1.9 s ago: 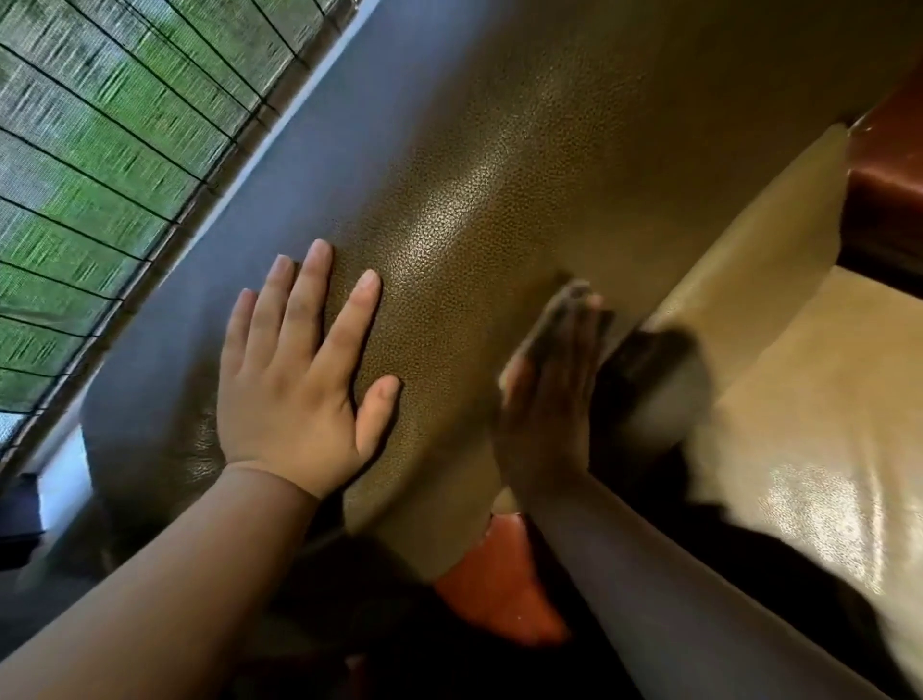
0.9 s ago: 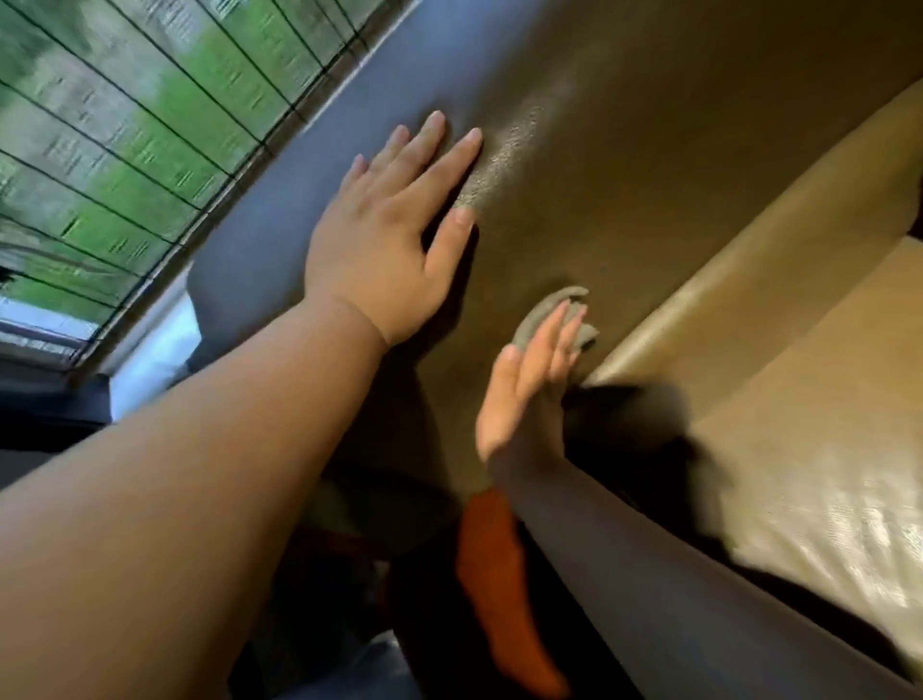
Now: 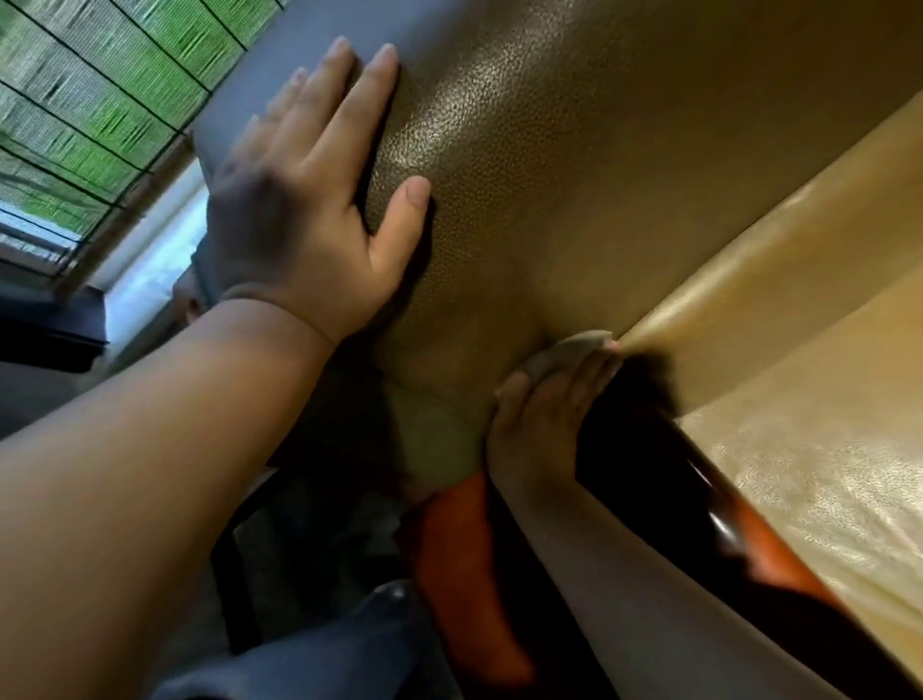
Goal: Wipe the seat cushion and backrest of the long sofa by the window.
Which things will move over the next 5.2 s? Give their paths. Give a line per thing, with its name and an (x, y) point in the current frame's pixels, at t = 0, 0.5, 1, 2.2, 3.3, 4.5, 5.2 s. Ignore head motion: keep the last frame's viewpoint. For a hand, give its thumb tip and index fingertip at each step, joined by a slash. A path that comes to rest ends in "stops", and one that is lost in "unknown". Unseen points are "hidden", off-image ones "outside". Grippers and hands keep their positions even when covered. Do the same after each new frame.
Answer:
small gray cleaning cloth: (568, 355) (786, 299) (802, 218) outside outside outside (854, 261)
left hand: (410, 171)/(369, 49) (625, 220)/(597, 118) (790, 157)/(873, 46) (805, 168)/(875, 67) (893, 195)/outside (905, 189)/outside (720, 361)/(738, 286)
right hand: (526, 372)/(604, 350) (754, 318)/(814, 266) (767, 242)/(830, 183) outside outside outside (813, 288)/(884, 245)

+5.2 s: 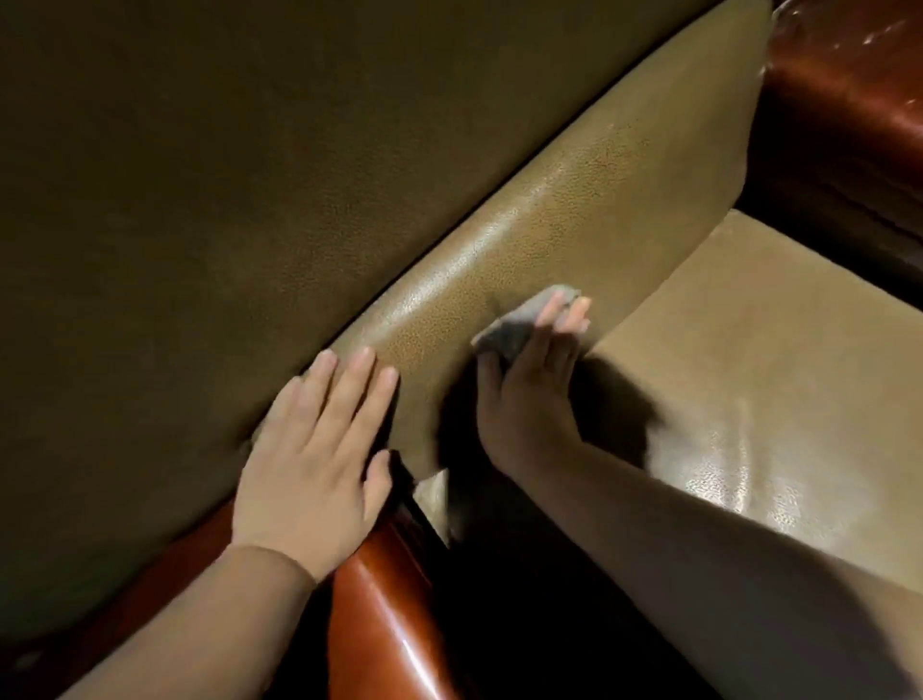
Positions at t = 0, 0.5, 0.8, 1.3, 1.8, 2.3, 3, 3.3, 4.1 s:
small gray cleaning cloth: (528, 320) (461, 346) (405, 390) (468, 427) (513, 320) (468, 422) (499, 361) (547, 332) (640, 575)
left hand: (386, 445)/(385, 357) (371, 471)/(309, 388) (351, 472)/(302, 392) (363, 459)/(311, 383) (354, 460)/(314, 385) (352, 458)/(313, 385) (350, 458)/(305, 383) (348, 466)/(305, 388) (440, 588)/(398, 522)
right hand: (485, 352)/(560, 301) (444, 378)/(452, 313) (377, 425)/(446, 363) (434, 444)/(504, 402) (453, 319)/(546, 306) (449, 444)/(428, 421) (453, 373)/(523, 329) (504, 361)/(544, 313) (609, 584)/(626, 553)

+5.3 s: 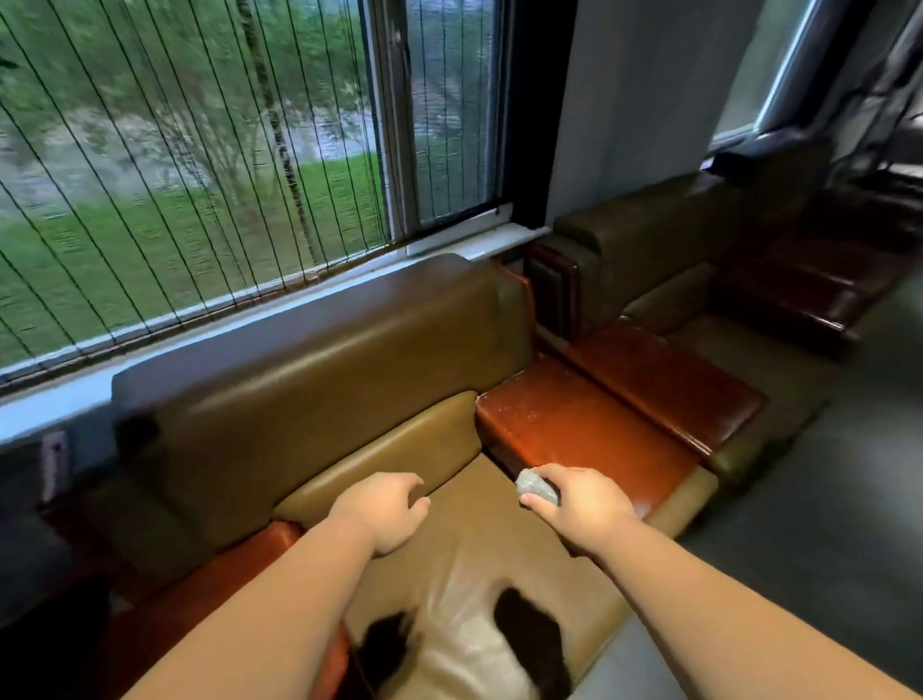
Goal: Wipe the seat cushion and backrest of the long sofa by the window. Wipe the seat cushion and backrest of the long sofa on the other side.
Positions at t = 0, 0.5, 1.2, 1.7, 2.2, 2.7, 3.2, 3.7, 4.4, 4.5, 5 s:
small gray cleaning cloth: (537, 486) (747, 527) outside outside outside outside outside (922, 342) (796, 396) (790, 401) (771, 415)
left hand: (427, 496)/(420, 479) (631, 508)/(613, 487) outside outside outside/(920, 377) (915, 351)/(898, 348) outside (877, 352)/(857, 357) (783, 386)/(754, 370) (779, 391)/(752, 376) (776, 393)/(750, 384)
right hand: (521, 492)/(531, 470) (731, 531)/(732, 505) outside outside outside outside outside outside/(915, 346) (802, 399)/(787, 394) (797, 408)/(784, 396) (780, 416)/(759, 411)

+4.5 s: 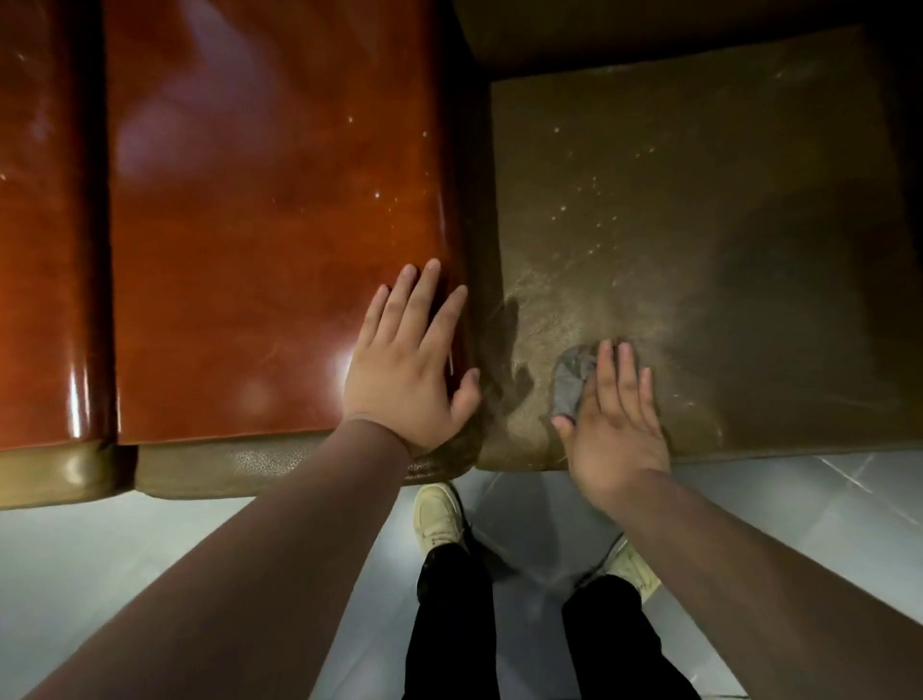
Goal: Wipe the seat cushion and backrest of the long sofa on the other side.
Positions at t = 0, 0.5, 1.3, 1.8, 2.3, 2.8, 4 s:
small gray cleaning cloth: (583, 381) (519, 379) (511, 367) (535, 330) (595, 240) (600, 200) (495, 213)
left hand: (472, 368)/(456, 287) (470, 366)/(456, 301) (472, 372)/(458, 303) (470, 373)/(459, 304) (470, 378)/(459, 307) (471, 386)/(458, 309) (403, 158)/(360, 102)
right hand: (563, 408)/(597, 361) (524, 396)/(517, 355) (511, 411)/(485, 364) (536, 354)/(528, 309) (578, 259)/(591, 215) (577, 215)/(597, 174) (492, 232)/(487, 199)

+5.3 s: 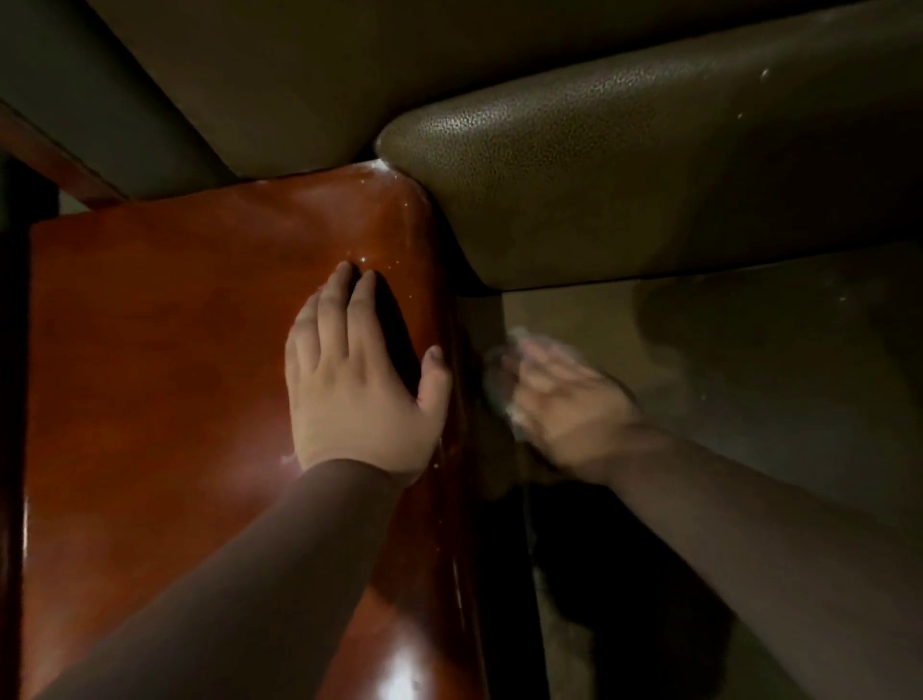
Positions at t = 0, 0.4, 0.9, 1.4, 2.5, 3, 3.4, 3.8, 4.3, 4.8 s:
small gray cleaning cloth: (525, 372) (580, 312) (525, 315) (604, 318) (568, 388) (595, 471) (687, 381) (797, 323) (731, 314) (756, 297)
left hand: (425, 345)/(354, 276) (426, 346)/(357, 277) (434, 342)/(369, 269) (430, 351)/(363, 277) (430, 348)/(370, 271) (433, 343)/(365, 271) (429, 351)/(368, 279) (646, 355)/(592, 320) (639, 368)/(603, 325) (636, 372)/(599, 330)
right hand: (523, 410)/(509, 372) (546, 335)/(560, 302) (515, 353)/(511, 313) (589, 332)/(599, 297) (575, 436)/(545, 387) (615, 512)/(570, 459) (648, 420)/(653, 358) (750, 342)/(768, 297) (726, 351)/(704, 313) (712, 312)/(716, 272)

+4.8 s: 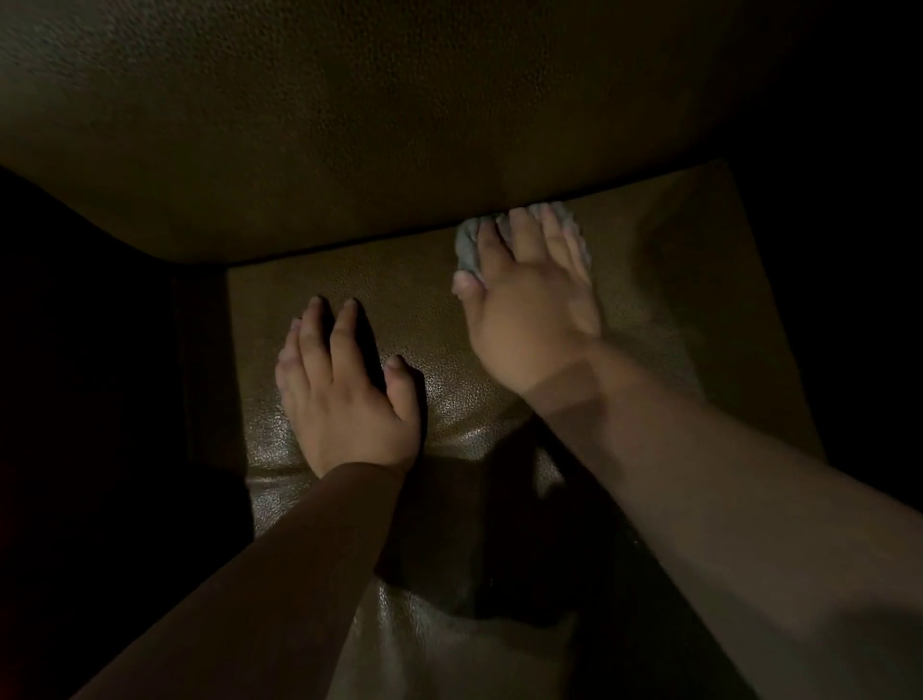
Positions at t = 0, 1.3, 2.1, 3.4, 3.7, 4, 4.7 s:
small gray cleaning cloth: (519, 248) (547, 316) (579, 452) (671, 560) (782, 642) outside outside
left hand: (383, 356)/(337, 304) (384, 352)/(336, 303) (388, 353)/(343, 296) (398, 569)/(376, 477) (421, 583)/(378, 498) (477, 604)/(422, 518) (483, 598)/(429, 516)
right hand: (459, 272)/(479, 219) (549, 361)/(531, 304) (549, 518)/(546, 425) (598, 599)/(651, 517) (748, 682)/(775, 588) outside/(590, 694) outside/(849, 680)

